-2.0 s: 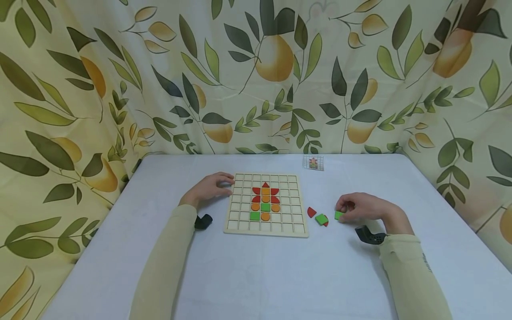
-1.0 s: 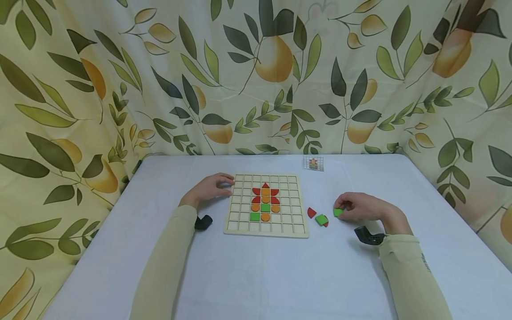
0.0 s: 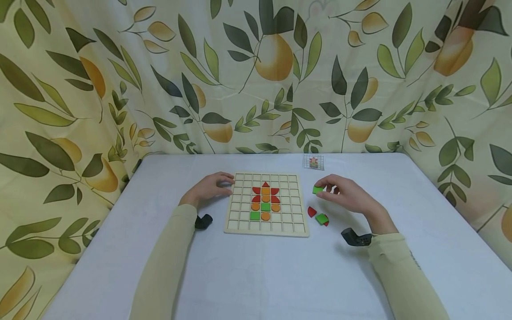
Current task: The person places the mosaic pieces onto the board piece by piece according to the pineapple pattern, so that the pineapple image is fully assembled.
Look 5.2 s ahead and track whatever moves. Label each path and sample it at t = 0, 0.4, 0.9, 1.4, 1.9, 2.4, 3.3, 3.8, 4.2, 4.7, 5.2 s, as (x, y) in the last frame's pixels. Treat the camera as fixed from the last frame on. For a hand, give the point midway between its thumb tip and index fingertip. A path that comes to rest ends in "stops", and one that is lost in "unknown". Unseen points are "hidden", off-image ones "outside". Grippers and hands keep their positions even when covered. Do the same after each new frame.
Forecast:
green square tile: (318, 190) (304, 193) (287, 200) (281, 210) (277, 216) stops
right hand: (325, 192) (312, 194) (296, 203) (289, 211) (284, 216) (285, 216) (297, 204) (329, 195) (332, 214) (330, 220) (330, 220)

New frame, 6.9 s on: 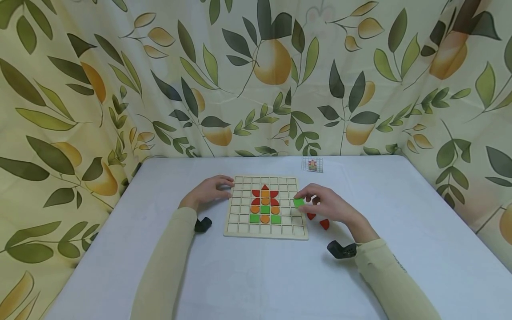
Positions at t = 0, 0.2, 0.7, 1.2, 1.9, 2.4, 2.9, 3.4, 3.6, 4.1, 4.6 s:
green square tile: (298, 203) (291, 204) (271, 224) (266, 227) stops
right hand: (306, 204) (297, 206) (278, 224) (273, 229) (274, 226) (312, 196) (331, 198) (320, 214) (320, 215) (323, 211) (322, 211)

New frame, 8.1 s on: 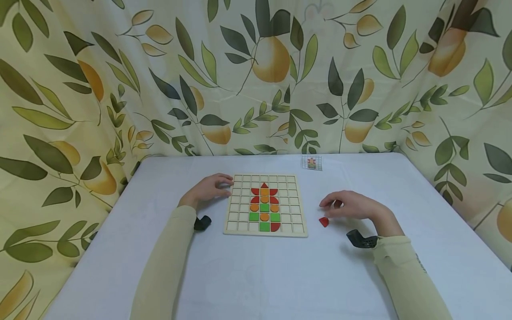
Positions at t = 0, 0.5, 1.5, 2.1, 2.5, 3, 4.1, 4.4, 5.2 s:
red quarter-circle tile: (324, 221) (323, 221) (314, 214) (314, 211) (313, 210) (305, 207) (259, 216) (254, 225) (253, 224)
right hand: (332, 211) (332, 220) (325, 214) (324, 213) (323, 211) (314, 209) (266, 220) (263, 227) (263, 227)

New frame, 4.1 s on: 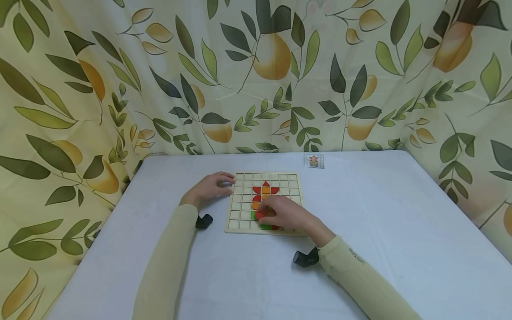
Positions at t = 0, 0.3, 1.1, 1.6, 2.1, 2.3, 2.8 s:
right hand: (268, 219) (265, 226) (265, 226) (265, 225) (265, 226) (267, 224) (285, 203)

